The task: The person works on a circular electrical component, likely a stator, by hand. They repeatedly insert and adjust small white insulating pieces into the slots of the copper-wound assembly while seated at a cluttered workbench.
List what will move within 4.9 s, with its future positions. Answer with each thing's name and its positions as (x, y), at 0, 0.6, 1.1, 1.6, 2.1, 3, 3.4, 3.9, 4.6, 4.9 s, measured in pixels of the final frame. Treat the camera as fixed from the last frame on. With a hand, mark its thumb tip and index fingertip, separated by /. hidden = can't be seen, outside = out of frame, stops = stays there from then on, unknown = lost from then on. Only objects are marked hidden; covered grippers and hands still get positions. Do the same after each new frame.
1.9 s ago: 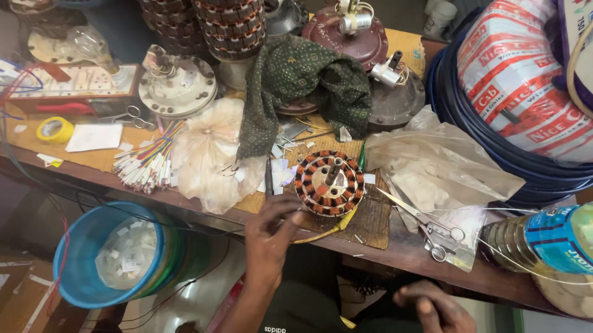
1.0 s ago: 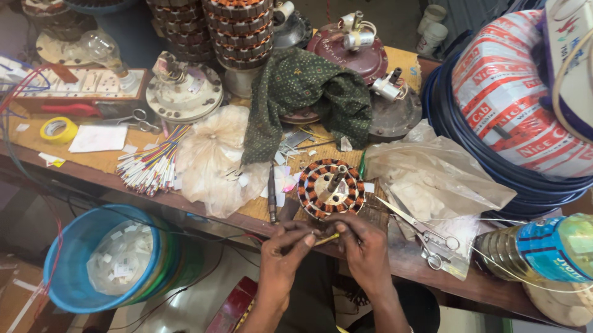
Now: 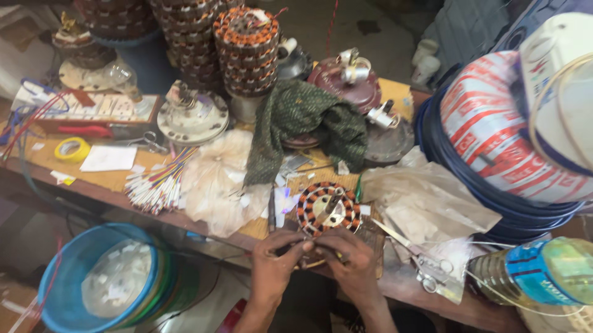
thin white insulating sleeve: hidden hidden (314, 280) (308, 252) (302, 222) (302, 221) (303, 223) (305, 224) (316, 230) (319, 232)
red test lead with yellow clip: (316, 262) (320, 263) (337, 256) (332, 252) (334, 247) stops
left hand: (308, 245)/(307, 240) (278, 241)/(281, 235) (316, 279)/(318, 275) (296, 223)/(296, 221) (301, 222)/(304, 219) (302, 224)/(303, 219) (303, 225)/(304, 219) (309, 230)/(307, 221) (319, 235)/(317, 227) (324, 236)/(322, 232)
right hand: (318, 248)/(319, 240) (321, 248)/(320, 238) (329, 239)/(333, 232) (332, 242)/(334, 236) (325, 236)/(326, 230) (322, 238)/(325, 232) (322, 237)/(325, 232) (329, 240)/(335, 226) stops

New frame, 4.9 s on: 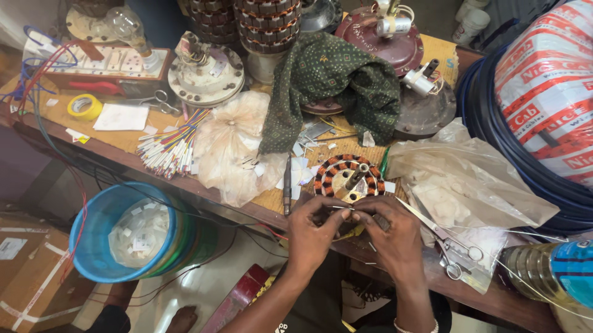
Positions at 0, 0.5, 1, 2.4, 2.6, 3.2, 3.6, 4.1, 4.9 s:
copper-wound stator with shaft: (349, 185) (352, 193) (352, 189) (351, 191) (353, 189) (369, 192) stops
thin white insulating sleeve: (341, 207) (352, 219) hidden hidden hidden hidden hidden hidden hidden
left hand: (346, 212)/(344, 208) (339, 212)/(340, 205) (357, 215)/(360, 203) (338, 218)/(319, 179) (330, 201)/(308, 162) (329, 237)/(327, 215) (338, 252)/(338, 237) (295, 206)/(292, 196) (330, 304)/(328, 300)
right hand: (356, 217)/(357, 207) (359, 223)/(364, 206) (371, 221)/(375, 210) (399, 198)/(397, 195) (406, 214)/(401, 212) (372, 235)/(373, 231) (354, 248)/(355, 237) (363, 239)/(361, 230) (458, 264)/(473, 259)

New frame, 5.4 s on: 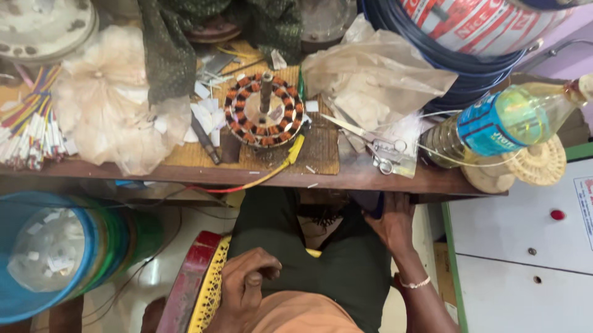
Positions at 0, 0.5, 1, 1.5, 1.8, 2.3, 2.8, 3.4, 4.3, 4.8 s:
red test lead with yellow clip: (295, 151) (295, 151) (295, 151) (295, 151) (295, 151) (295, 151) (278, 161) (279, 161) hidden hidden
left hand: (256, 275)/(276, 266) (243, 294)/(269, 280) (237, 299)/(266, 282) (201, 270)/(234, 258) (255, 177)/(239, 144) (255, 166)/(241, 135) (217, 220)/(212, 212) (278, 173)/(268, 151) (258, 170)/(254, 162) (259, 172)/(252, 163)
right hand: (365, 214)/(390, 183) (369, 212)/(393, 184) (370, 211)/(394, 184) (388, 179)/(401, 168) (391, 212)/(386, 205) (362, 221)/(355, 211) (292, 159)/(288, 144) (290, 153)/(288, 144) (278, 169)/(274, 157) (276, 166)/(274, 157)

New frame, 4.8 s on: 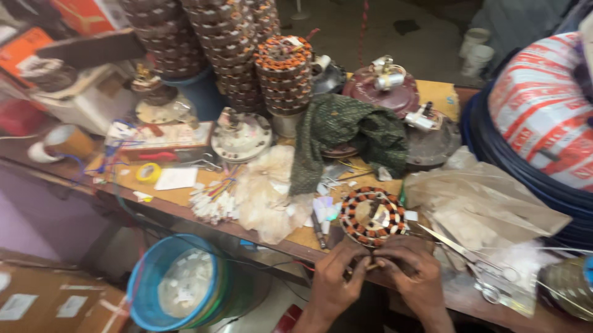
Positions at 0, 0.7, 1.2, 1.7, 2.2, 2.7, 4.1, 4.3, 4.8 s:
left hand: (368, 261)/(365, 253) (367, 268)/(365, 256) (364, 273)/(360, 262) (282, 242)/(278, 238) (329, 186)/(334, 183) (328, 221)/(329, 211) (353, 259)/(354, 249) stops
right hand: (380, 261)/(380, 252) (384, 266)/(387, 261) (382, 271)/(387, 265) (385, 264)/(389, 260) (388, 264)/(390, 259) (388, 260)/(391, 257) (378, 260)/(383, 256) (379, 261)/(384, 256) (375, 261)/(380, 254)

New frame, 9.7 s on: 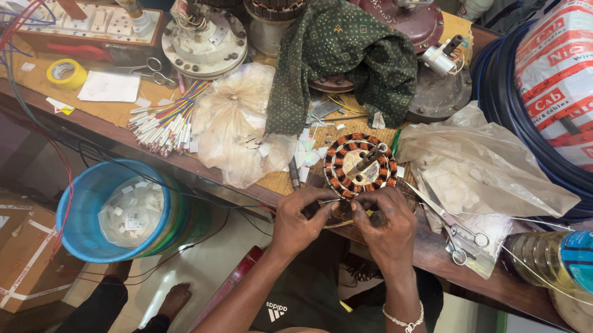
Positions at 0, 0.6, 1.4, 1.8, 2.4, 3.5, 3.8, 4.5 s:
thin white insulating sleeve: (332, 201) (333, 201) (336, 201) (337, 198) (339, 195) (342, 197) stops
left hand: (334, 206)/(332, 194) (336, 207)/(335, 196) (335, 203)/(334, 196) (318, 191)/(321, 186) (333, 198)/(333, 190) (331, 200)/(336, 189) (333, 202)/(337, 191) (339, 202)/(340, 192)

